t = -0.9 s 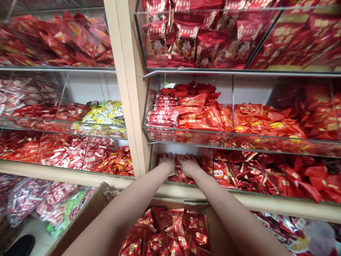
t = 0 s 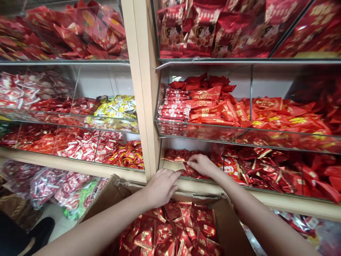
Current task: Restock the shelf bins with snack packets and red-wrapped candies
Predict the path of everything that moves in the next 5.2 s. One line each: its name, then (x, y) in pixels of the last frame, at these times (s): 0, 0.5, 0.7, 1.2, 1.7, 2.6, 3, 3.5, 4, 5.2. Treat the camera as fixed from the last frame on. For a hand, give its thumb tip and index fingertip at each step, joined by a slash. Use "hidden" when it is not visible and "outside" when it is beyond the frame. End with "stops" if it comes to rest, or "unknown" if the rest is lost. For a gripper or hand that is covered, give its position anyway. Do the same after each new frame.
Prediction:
small red and gold candy packet: (190, 169) (179, 166) (179, 162) (178, 178) (176, 189) (177, 183) (171, 182) (177, 164) hidden hidden
left hand: (178, 184)/(183, 173) (174, 180)/(177, 161) (179, 173)/(175, 155) (179, 188)/(181, 165) (186, 197)/(185, 182) (173, 171)/(173, 175) (173, 174)/(171, 165) (163, 155)/(157, 163) (161, 158)/(156, 164) (162, 159)/(157, 165)
right hand: (188, 162)/(188, 164) (178, 168)/(182, 158) (180, 168)/(183, 160) (184, 170)/(186, 177) (182, 184)/(181, 185) (182, 185)/(183, 189) (175, 198)/(173, 186) (178, 168)/(178, 168) (174, 166)/(173, 166) (187, 175)/(190, 175)

